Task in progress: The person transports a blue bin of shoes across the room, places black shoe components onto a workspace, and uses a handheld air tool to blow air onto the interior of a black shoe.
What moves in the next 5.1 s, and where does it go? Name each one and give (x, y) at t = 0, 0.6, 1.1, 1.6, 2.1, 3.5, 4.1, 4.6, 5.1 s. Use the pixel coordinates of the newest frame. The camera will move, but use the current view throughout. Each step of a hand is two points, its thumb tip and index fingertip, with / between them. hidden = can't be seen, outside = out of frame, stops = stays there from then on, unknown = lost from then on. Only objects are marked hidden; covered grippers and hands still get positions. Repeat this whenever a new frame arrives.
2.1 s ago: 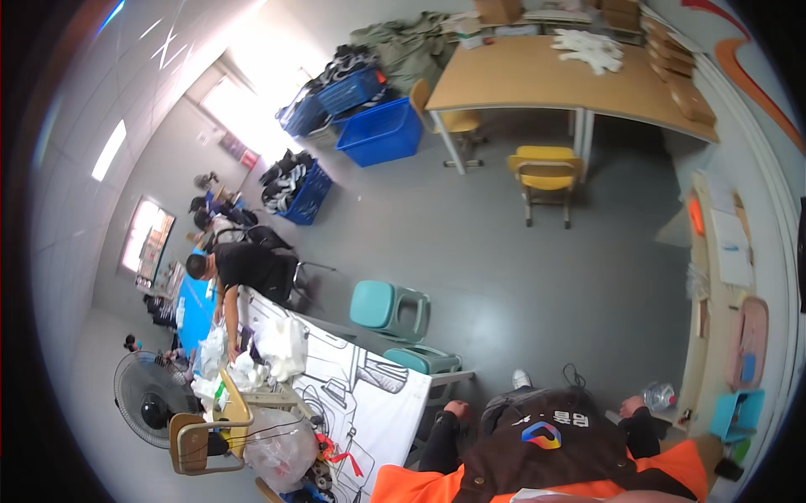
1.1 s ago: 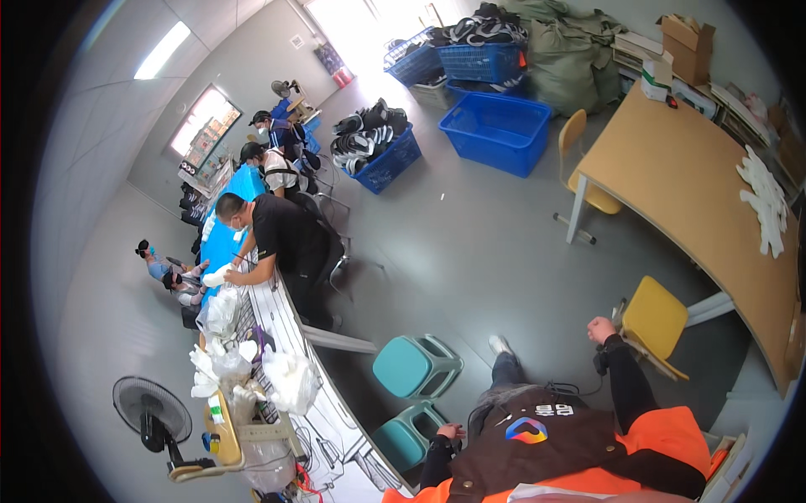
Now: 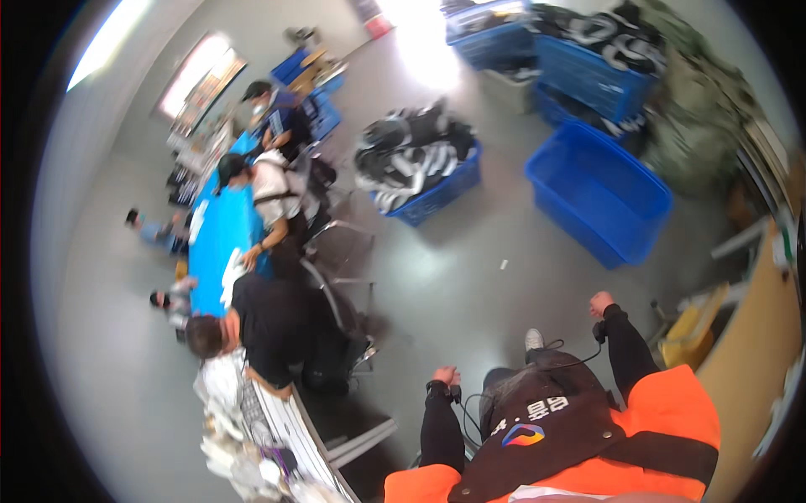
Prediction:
blue bin full of shoe uppers: (419, 166) (419, 166) (419, 166) (424, 138) (408, 109) (361, 90) (361, 66) (345, 66) (289, 49)
left hand: (456, 366)/(457, 368) (453, 309)/(452, 312) (431, 275)/(436, 277) unknown
right hand: (593, 306)/(592, 311) (547, 219)/(548, 223) (525, 215)/(531, 219) (522, 207)/(520, 208) (489, 159)/(492, 165) (441, 118)/(443, 123) (432, 88)/(434, 88) (410, 90)/(415, 90) (435, 62)/(436, 61)

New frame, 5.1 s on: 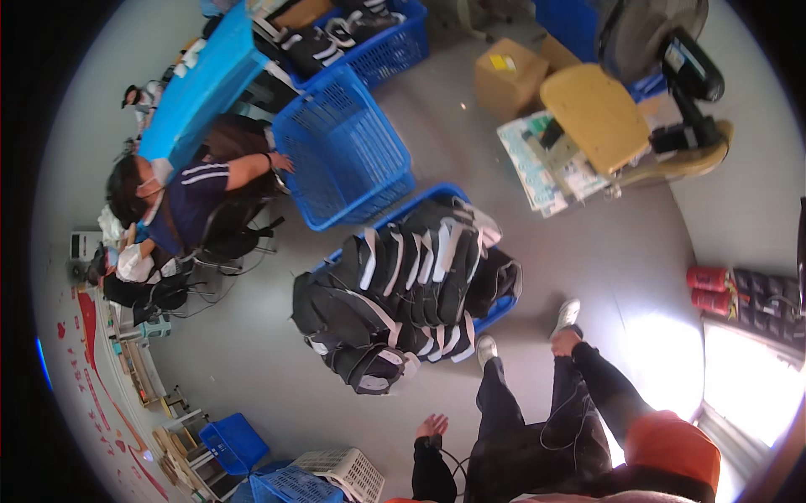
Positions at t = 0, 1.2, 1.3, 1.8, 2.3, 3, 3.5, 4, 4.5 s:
left hand: (430, 414)/(433, 412) (515, 130)/(517, 137) (500, 126)/(500, 130) (432, 60)/(434, 72) (348, 42)/(350, 49) outside outside outside outside
right hand: (548, 348)/(552, 349) (522, 97)/(517, 106) (501, 82)/(498, 91) (446, 46)/(450, 50) outside/(462, 1) outside outside outside outside

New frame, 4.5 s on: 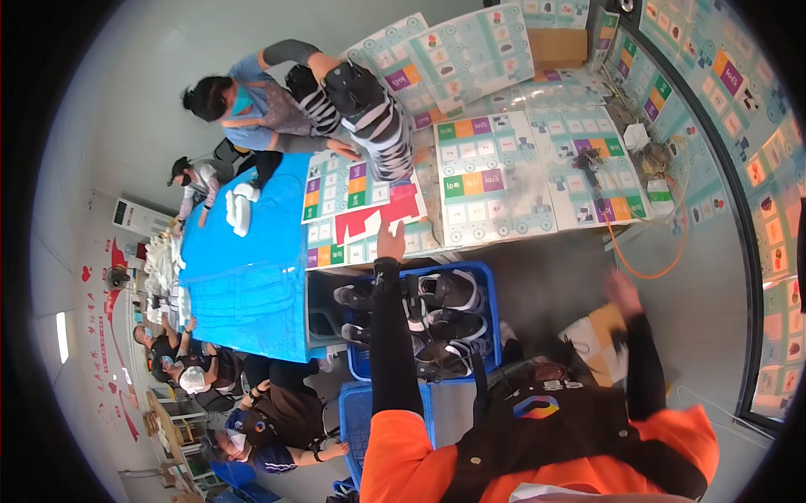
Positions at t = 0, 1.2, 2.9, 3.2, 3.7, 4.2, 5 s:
stack of black shoe uppers: (374, 122) (366, 108) (332, 107) (334, 103) (337, 110) (339, 102) (339, 102)
stack of black shoe uppers: hidden hidden hidden (218, 119) (218, 119) (218, 119) (340, 175)
left hand: (402, 225)/(387, 221) (367, 138)/(368, 143) (331, 166)/(331, 166) (329, 159)/(330, 159) (338, 169)/(340, 169) (437, 268)/(440, 270) (351, 231)/(364, 239)
right hand: (616, 273)/(608, 271) (404, 103)/(396, 119) (372, 125)/(370, 115) (376, 127)/(377, 118) (411, 139)/(414, 137) (478, 167)/(475, 162) (323, 127)/(315, 108)

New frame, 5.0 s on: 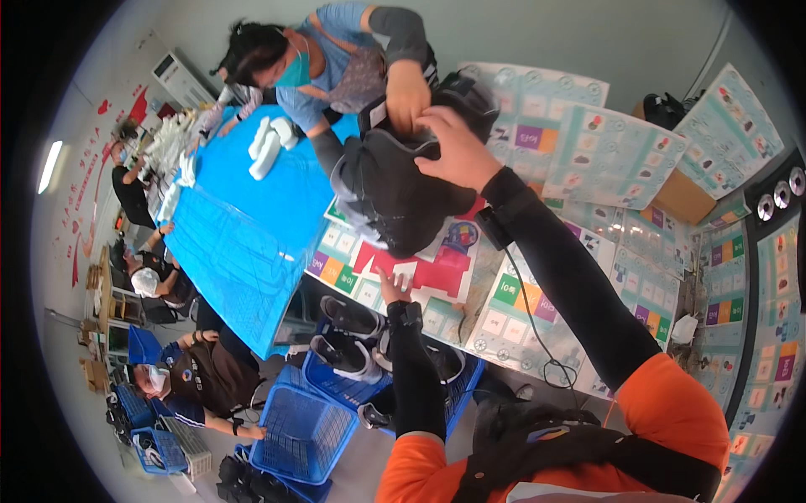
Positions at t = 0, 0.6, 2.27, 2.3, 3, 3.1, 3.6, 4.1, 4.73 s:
stack of black shoe uppers: (397, 189) (398, 188) (458, 151) stops
round jar lid with tube: hidden hidden (734, 332) (734, 332) (735, 348) (735, 350) (727, 330) (717, 332) (690, 344)
left hand: (376, 268)/(385, 273) (384, 246)/(399, 247) (542, 289)/(534, 278) (553, 292)/(545, 281) (730, 347)/(731, 339) (733, 346)/(733, 340) (734, 332)/(732, 332) (732, 341)/(728, 338) (708, 351)/(714, 341)
right hand: (422, 160)/(426, 123) (403, 185)/(412, 172) (662, 310)/(662, 305) (667, 319)/(667, 316) (665, 452)/(663, 450) (658, 466)/(656, 466) (657, 467)/(652, 468) (653, 472)/(649, 473) (700, 446)/(700, 441)

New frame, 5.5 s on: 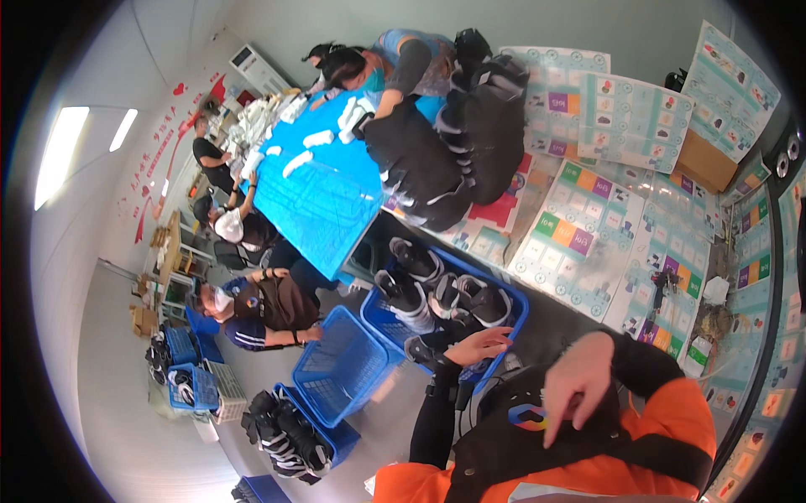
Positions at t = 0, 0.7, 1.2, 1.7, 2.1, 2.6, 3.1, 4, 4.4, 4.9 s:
stack of black shoe uppers: (418, 163) (418, 163) (418, 163) (416, 199) (419, 198) (411, 210) (418, 221) (410, 211) (408, 205) (405, 197)
left hand: (505, 347)/(512, 325) (456, 276)/(447, 269) (462, 228)/(441, 230) (456, 228)/(442, 237) (456, 233)/(443, 237) (466, 286)/(454, 282) (455, 341)/(421, 332) (451, 365)/(429, 360) (447, 358)/(427, 353) unknown
right hand: (582, 424)/(543, 438) (469, 222)/(473, 195) (441, 197)/(439, 171) (395, 193)/(371, 172) (400, 186)/(384, 170) stops

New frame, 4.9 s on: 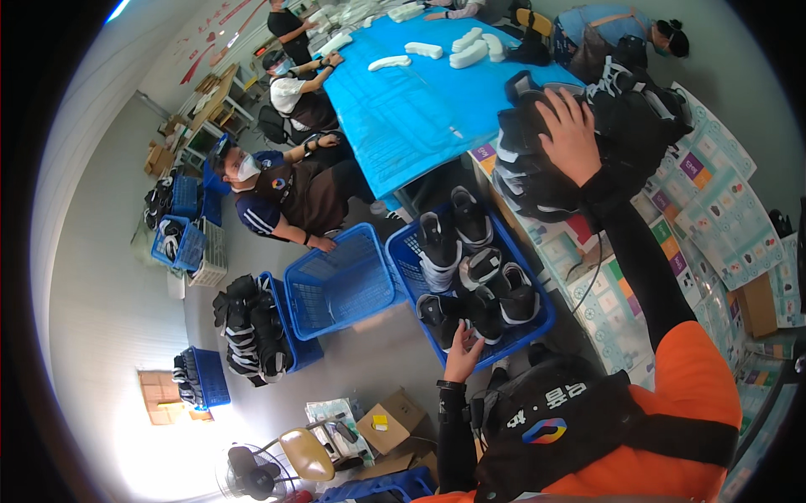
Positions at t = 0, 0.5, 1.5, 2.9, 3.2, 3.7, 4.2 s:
stack of black shoe uppers: (545, 153) (554, 134) (563, 133) (546, 125) (552, 128) (561, 131) (551, 137)
right hand: (545, 135)/(540, 104) (548, 125)/(544, 94) (553, 116)/(558, 77) (549, 106)/(550, 108) (556, 125)/(558, 124) (563, 125)/(575, 94) (550, 134)/(555, 95)

